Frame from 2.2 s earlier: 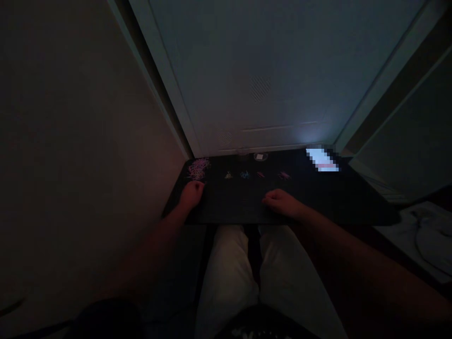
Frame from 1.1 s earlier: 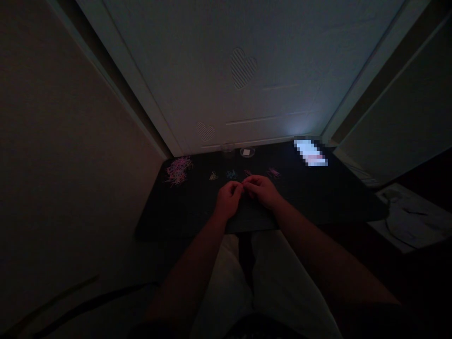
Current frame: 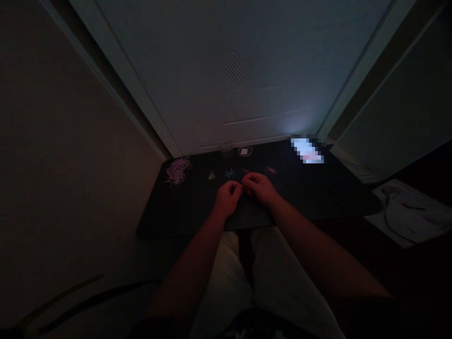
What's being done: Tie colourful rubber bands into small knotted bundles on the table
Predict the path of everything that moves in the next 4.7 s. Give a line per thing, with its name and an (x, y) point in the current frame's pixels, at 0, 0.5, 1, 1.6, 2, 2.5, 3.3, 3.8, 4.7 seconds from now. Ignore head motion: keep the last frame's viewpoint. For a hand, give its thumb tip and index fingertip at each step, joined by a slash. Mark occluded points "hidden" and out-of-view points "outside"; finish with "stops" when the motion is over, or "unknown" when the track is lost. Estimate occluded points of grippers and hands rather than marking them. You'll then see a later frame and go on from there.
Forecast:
right hand: (243, 181)/(244, 183) (243, 180)/(246, 184) (249, 172)/(252, 180) (243, 180)/(246, 185) (244, 179)/(243, 181) (243, 183)/(245, 184) stops

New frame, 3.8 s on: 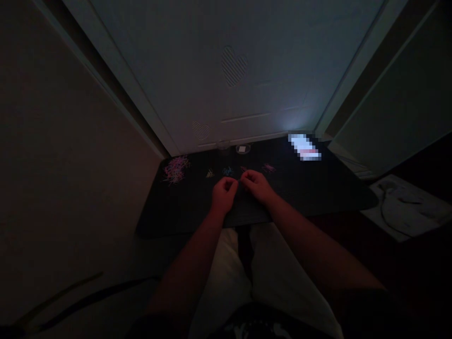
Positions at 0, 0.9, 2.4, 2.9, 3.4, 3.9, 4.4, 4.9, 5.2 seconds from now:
pink-purple rubber band: (239, 181) (239, 181) (239, 181) (238, 181) (236, 179) (238, 181) (263, 166) (264, 166) hidden
right hand: (240, 180)/(243, 182) (240, 181)/(242, 181) (241, 181)/(241, 182) (240, 180)/(242, 182) (241, 180)/(242, 181) (241, 180)/(242, 182) (265, 166)/(266, 169) (265, 168)/(267, 169) (261, 167)/(268, 164)

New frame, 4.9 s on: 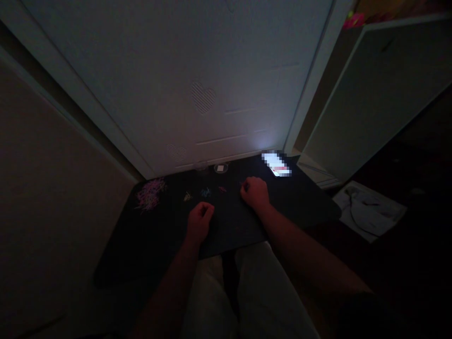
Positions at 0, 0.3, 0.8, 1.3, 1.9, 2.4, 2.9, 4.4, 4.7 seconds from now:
left hand: (214, 207)/(213, 211) (213, 208)/(212, 212) (213, 208)/(212, 212) (212, 208)/(212, 213) (214, 209)/(213, 214) (215, 208)/(214, 212) (201, 206)/(203, 209) (143, 212)/(131, 204) (133, 215)/(129, 204)
right hand: (243, 187)/(245, 188) (239, 187)/(246, 182) (242, 185)/(243, 184) (238, 184)/(243, 184) (237, 188)/(236, 188) (236, 189)/(239, 190) (249, 184)/(248, 181) (246, 188)/(246, 188) (243, 192)/(244, 192)

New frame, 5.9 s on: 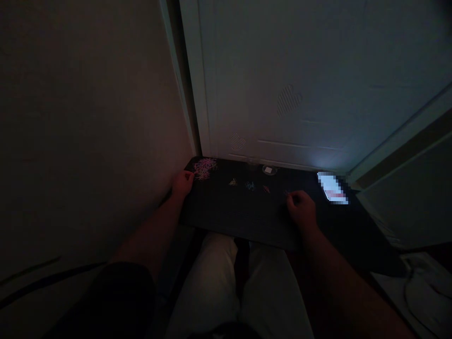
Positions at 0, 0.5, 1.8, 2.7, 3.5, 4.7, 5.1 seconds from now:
pink-purple rubber band: (196, 173) (196, 174) (196, 173) (197, 174) (255, 198) (260, 200) (259, 199)
left hand: (193, 175)/(193, 176) (194, 176)/(194, 175) (194, 175)/(195, 174) (196, 177)/(194, 175) (256, 196)/(255, 193) (258, 203)/(256, 199) (257, 201)/(256, 201)
right hand: (289, 197)/(289, 198) (289, 197)/(289, 198) (289, 197)/(290, 198) (288, 197)/(290, 198) (252, 202)/(251, 198) (261, 198)/(262, 199) (261, 198)/(262, 200)

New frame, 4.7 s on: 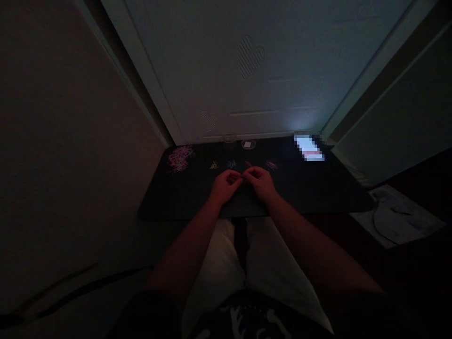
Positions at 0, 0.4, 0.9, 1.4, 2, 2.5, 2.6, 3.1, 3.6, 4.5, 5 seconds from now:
left hand: (242, 181)/(240, 177) (240, 178)/(240, 179) (240, 178)/(239, 179) (239, 178)/(238, 179) (239, 178)/(237, 179) (241, 181)/(239, 182) (241, 180)/(238, 182) (240, 180)/(238, 181) (241, 181)/(239, 182) (232, 173)/(232, 174) (237, 177)/(237, 176)

